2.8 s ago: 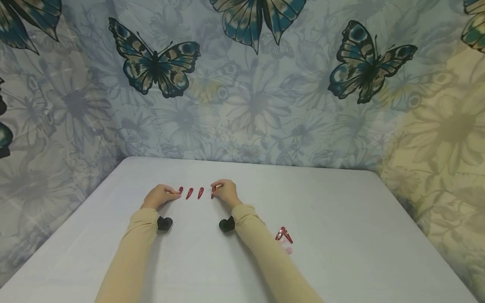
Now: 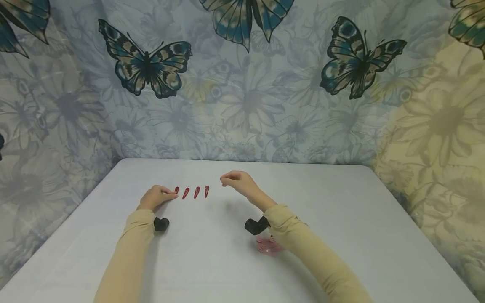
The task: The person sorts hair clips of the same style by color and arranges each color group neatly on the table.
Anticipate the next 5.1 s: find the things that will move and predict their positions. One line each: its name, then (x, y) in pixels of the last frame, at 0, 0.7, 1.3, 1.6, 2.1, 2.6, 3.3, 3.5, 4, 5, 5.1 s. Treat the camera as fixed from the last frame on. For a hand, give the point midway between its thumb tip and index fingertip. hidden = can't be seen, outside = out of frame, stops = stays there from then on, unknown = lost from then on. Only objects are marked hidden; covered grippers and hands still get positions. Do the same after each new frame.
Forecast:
red snap hair clip: (284, 233) (284, 233) (284, 233) (284, 233) (284, 231) (284, 222) (285, 213) (285, 205) (270, 199) (248, 192) (246, 191)
right hand: (227, 180) (261, 190) (283, 217) (284, 225) (286, 227) (289, 220) (290, 211) (290, 203) (275, 196) (253, 191) (251, 190)

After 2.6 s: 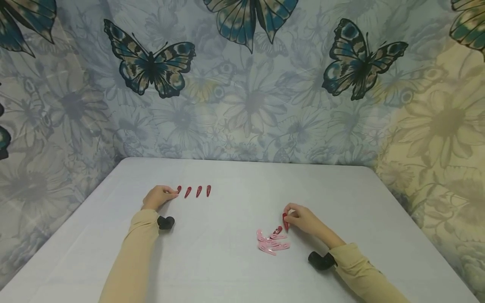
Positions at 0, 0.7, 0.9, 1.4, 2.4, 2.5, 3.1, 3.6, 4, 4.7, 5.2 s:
red snap hair clip: (286, 222) (287, 213) (287, 205) (272, 199) (250, 191) (248, 191) (238, 188) (225, 188) (220, 188) stops
right hand: (291, 220) (292, 210) (291, 203) (277, 196) (255, 190) (253, 190) (243, 186) (231, 185) (226, 187) stops

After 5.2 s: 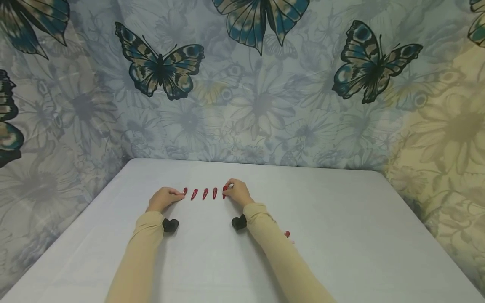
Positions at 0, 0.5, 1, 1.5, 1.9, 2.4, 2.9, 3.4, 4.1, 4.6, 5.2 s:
right hand: (231, 191) (231, 191) (231, 189) (231, 191) (231, 191) (232, 189) (240, 183) (247, 183) (268, 188) (285, 195) (289, 219)

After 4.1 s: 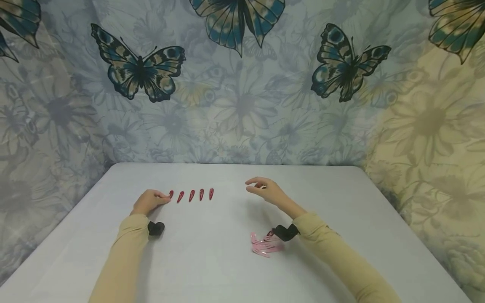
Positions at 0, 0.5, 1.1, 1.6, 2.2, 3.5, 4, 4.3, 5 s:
red snap hair clip: (270, 234) (270, 234) (270, 234) (270, 232) (268, 230) (267, 216) (261, 211) (258, 204) (244, 193)
right hand: (252, 187) (269, 192) (274, 216) (278, 226) (276, 227) (271, 216) (265, 211) (262, 204) (249, 191)

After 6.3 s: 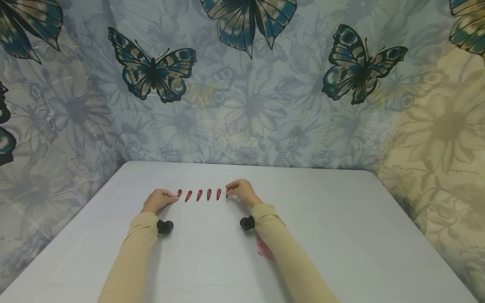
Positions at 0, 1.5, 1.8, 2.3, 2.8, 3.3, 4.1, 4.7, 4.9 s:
left hand: (182, 201) (181, 202) (181, 202) (182, 202) (182, 201) (181, 200) (181, 192) (231, 205) (249, 218)
right hand: (233, 191) (234, 193) (233, 192) (235, 185) (240, 185) (244, 191) (268, 214) (270, 230) (270, 233)

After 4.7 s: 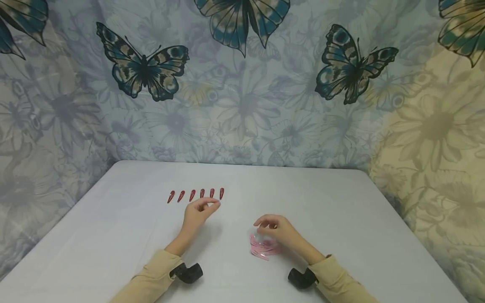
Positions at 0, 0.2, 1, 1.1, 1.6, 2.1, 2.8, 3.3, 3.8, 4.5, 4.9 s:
pink snap hair clip: (252, 240) (252, 240) (252, 240) (252, 240) (253, 240) (253, 242) (246, 245) (222, 236) (189, 226) (161, 220) (161, 220)
left hand: (225, 205) (243, 218) (259, 236) (258, 237) (258, 238) (258, 239) (253, 235) (235, 229) (199, 218) (169, 213) (169, 214)
right hand: (263, 230) (263, 233) (263, 243) (263, 243) (266, 243) (268, 242) (268, 237) stops

